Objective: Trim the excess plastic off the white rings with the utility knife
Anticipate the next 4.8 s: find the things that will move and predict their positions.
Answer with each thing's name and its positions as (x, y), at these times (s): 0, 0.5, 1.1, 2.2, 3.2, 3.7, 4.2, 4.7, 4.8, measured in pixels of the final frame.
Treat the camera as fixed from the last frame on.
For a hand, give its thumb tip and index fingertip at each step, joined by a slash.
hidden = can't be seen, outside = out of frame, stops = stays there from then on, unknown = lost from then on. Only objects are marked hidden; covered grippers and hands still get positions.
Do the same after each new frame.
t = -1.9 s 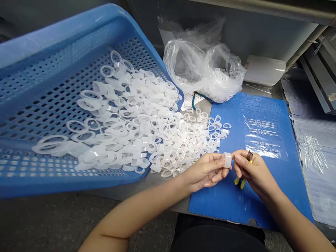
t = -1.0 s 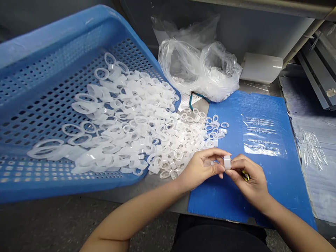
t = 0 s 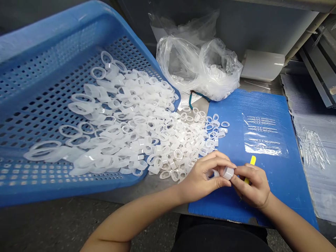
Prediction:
yellow utility knife: (250, 168) (255, 179) (254, 174) (236, 158) (232, 159) (231, 159) (244, 164) stops
white plastic ring: (228, 173) (225, 166) (224, 167) (222, 159) (223, 161) (224, 161) (226, 162) (225, 160) (226, 160)
left hand: (235, 184)/(238, 171) (224, 163)/(233, 159) (223, 164)/(229, 162) (230, 165)/(227, 153) (233, 169)/(227, 156) (233, 167)/(227, 157) (233, 167)/(230, 159) (230, 159)/(229, 157) (228, 158)/(230, 157)
right hand: (233, 176)/(224, 184) (244, 172)/(240, 174) (246, 168)/(245, 180) (236, 158)/(234, 167) (233, 159)/(232, 167) (232, 160)/(233, 169) (235, 159)/(233, 162) (236, 162)/(230, 166) (235, 162)/(231, 166)

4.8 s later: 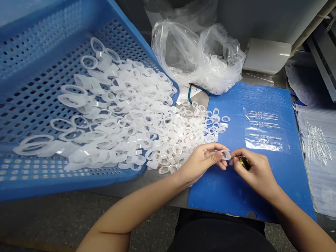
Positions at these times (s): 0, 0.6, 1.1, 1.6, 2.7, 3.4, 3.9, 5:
yellow utility knife: (244, 162) (254, 161) (255, 161) (258, 159) (243, 181) (247, 166) (246, 167) hidden
white plastic ring: (225, 155) (225, 163) (226, 164) (226, 163) (225, 167) (231, 162) (230, 155) (224, 158)
left hand: (228, 154)/(229, 152) (228, 156)/(234, 162) (227, 155)/(235, 165) (224, 158)/(235, 162) (223, 163)/(228, 162) (224, 159)/(233, 167) (229, 159)/(229, 147) (226, 164)/(235, 156)
right hand: (235, 158)/(231, 162) (228, 169)/(223, 174) (229, 173)/(224, 174) (232, 171)/(229, 173) (231, 168)/(236, 180) (227, 166)/(231, 162) (230, 160)/(231, 165) (231, 161)/(231, 173)

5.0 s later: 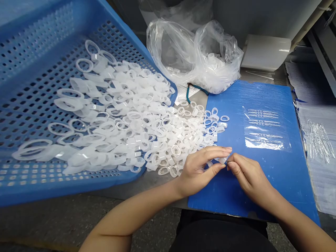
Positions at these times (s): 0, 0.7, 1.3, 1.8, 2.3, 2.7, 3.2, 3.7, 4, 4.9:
yellow utility knife: hidden hidden (245, 160) (250, 163) (252, 163) (256, 166) (248, 164) (251, 170) (253, 166) (252, 166)
white plastic ring: (223, 159) (223, 157) (220, 149) hidden hidden hidden hidden hidden hidden hidden
left hand: (225, 165)/(234, 157) (225, 162)/(229, 154) (222, 148)/(224, 141) (212, 133)/(213, 134) (212, 136)/(211, 136) (212, 139)/(212, 141) (226, 167)/(231, 164) (228, 165)/(230, 159) stops
right hand: (229, 161)/(231, 174) (230, 159)/(229, 169) (234, 155)/(235, 160) (241, 160)/(240, 163) (242, 158)/(240, 164) (246, 161)/(248, 170) (229, 160)/(228, 160) (233, 163)/(234, 160) (243, 159)/(241, 164) (244, 163)/(243, 170)

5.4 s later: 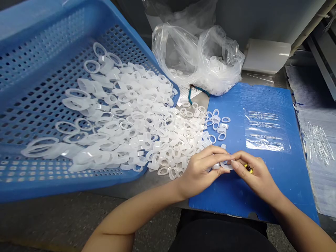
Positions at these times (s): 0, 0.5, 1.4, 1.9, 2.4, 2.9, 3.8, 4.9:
yellow utility knife: (248, 168) (252, 178) (243, 169) (232, 164) (232, 162) (252, 163) (242, 170) (240, 169)
white plastic ring: (227, 166) (231, 158) (224, 157) (224, 157) (224, 158) (223, 156) (220, 164) (227, 164)
left hand: (229, 167)/(236, 159) (235, 168)/(233, 156) (231, 163)/(229, 154) (227, 163)/(228, 153) (227, 162)/(229, 153) (227, 158)/(227, 152) (227, 155)/(228, 158) (227, 166)/(223, 166)
right hand: (233, 160)/(231, 167) (231, 165)/(225, 171) (230, 168)/(233, 168) (230, 165)/(228, 173) (230, 163)/(227, 169) (233, 159)/(231, 163) (226, 167)/(229, 165) (224, 169)/(224, 163)

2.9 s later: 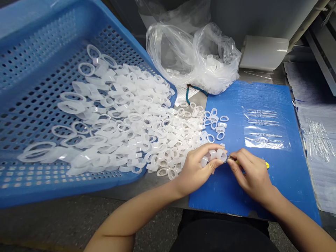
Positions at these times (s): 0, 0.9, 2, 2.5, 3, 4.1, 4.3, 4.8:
yellow utility knife: (251, 162) (241, 169) (239, 168) (241, 168) (246, 163) (242, 167) (242, 166) (266, 171)
white plastic ring: (222, 155) (219, 163) (225, 163) (224, 158) hidden hidden hidden hidden
pile of white plastic rings: (178, 140) (178, 140) (178, 140) (178, 140) (178, 140) (178, 140) (185, 145) (188, 124)
left hand: (225, 158)/(225, 151) (225, 155)/(227, 158) (226, 165)/(222, 166) (220, 159)/(228, 155) (230, 128)/(226, 133) (188, 174)/(196, 145) (192, 178)/(195, 152) (203, 144)/(198, 134)
right hand: (231, 159)/(230, 163) (224, 166)/(228, 165) (223, 168)/(223, 163) (225, 162)/(228, 168) (231, 156)/(235, 163) (229, 159)/(230, 165) (229, 159)/(230, 165) (226, 175)/(224, 168)

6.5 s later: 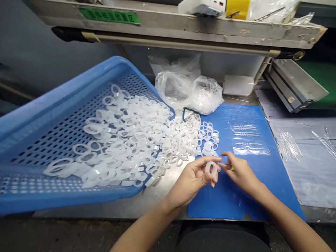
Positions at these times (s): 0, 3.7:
yellow utility knife: (232, 168) (245, 180)
white plastic ring: (211, 169) (217, 179)
left hand: (216, 175)/(223, 162) (222, 187)/(218, 191)
right hand: (221, 166)/(219, 160) (230, 178)/(229, 189)

